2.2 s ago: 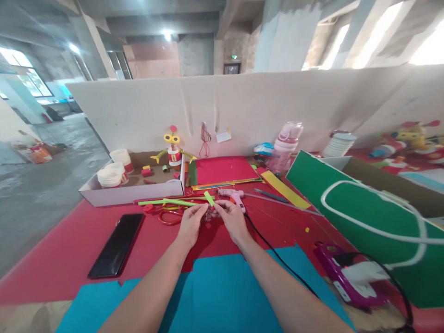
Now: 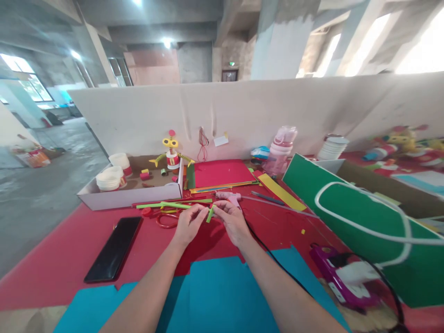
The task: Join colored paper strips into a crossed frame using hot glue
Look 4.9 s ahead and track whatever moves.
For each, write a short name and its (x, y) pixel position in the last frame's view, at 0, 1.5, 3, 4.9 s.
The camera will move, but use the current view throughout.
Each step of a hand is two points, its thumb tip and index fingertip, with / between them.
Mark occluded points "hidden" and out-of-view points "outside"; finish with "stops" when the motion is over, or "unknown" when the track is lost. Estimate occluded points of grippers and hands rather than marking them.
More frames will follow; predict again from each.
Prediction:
short light green paper strip piece: (210, 215) (207, 212) (202, 210) (210, 204)
left hand: (208, 210)/(210, 216) (210, 216)/(211, 213) (196, 202)/(199, 204) (197, 175)/(191, 171)

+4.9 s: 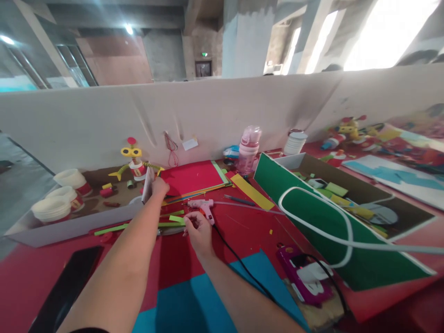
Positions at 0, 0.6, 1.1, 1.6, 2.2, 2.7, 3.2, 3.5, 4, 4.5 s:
left hand: (169, 184)/(162, 180) (162, 214)/(168, 210) (178, 230)/(182, 236) (181, 226)/(184, 225) (180, 226)/(182, 222) (181, 226)/(182, 223) (179, 225)/(180, 227) stops
right hand: (186, 217)/(186, 218) (185, 218)/(187, 219) (180, 224)/(183, 224) stops

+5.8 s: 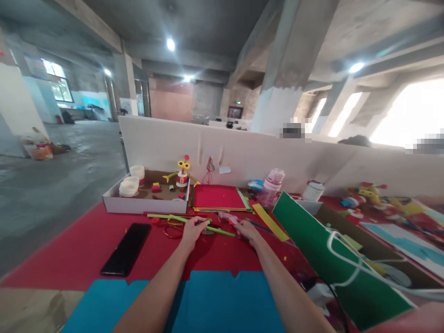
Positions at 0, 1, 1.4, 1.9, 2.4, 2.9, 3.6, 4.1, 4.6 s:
right hand: (230, 221)/(233, 226) (227, 230)/(228, 225) (228, 233)/(228, 226) (227, 235)/(227, 226) (228, 235)/(227, 226) (228, 235)/(227, 225) (229, 233)/(228, 227) (233, 220)/(234, 223) unknown

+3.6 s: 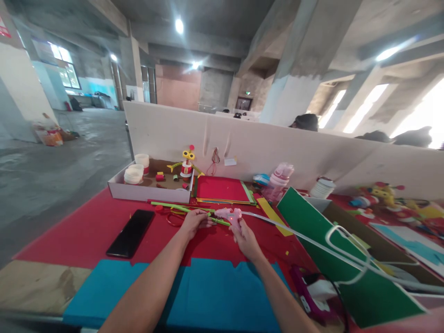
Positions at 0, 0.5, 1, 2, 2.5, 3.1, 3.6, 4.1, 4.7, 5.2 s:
short light green paper strip piece: (209, 215) (209, 213) (211, 212) (215, 216) (215, 218) (217, 219) (218, 221) (220, 207) (212, 212) (214, 214)
pink hot glue gun: (231, 216) (238, 210) (236, 211) (232, 213) stops
left hand: (210, 215)/(206, 214) (210, 214)/(208, 214) (212, 215)/(210, 214) (217, 217)/(214, 217) (217, 217)/(216, 214) (216, 217)/(220, 217) (216, 219)/(223, 218) (213, 212)/(213, 209) (214, 214)/(211, 218) (215, 216)/(212, 219)
right hand: (232, 226)/(232, 220) (236, 214)/(238, 216) unknown

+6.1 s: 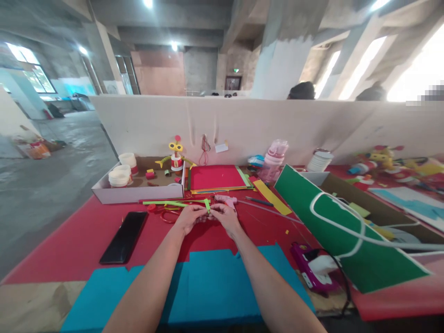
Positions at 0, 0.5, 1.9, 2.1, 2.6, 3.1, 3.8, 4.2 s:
short light green paper strip piece: (207, 205) (201, 201) (196, 200) stops
pink hot glue gun: (228, 201) (228, 203) (222, 207) stops
left hand: (210, 211)/(209, 211) (204, 206)/(203, 207) (199, 203)/(199, 205) stops
right hand: (209, 210)/(210, 208) (231, 207)/(235, 213) (220, 220)/(223, 208) (220, 221)/(222, 208) (219, 221)/(219, 212) (218, 220)/(219, 211) (218, 220)/(219, 208) (219, 219)/(221, 207)

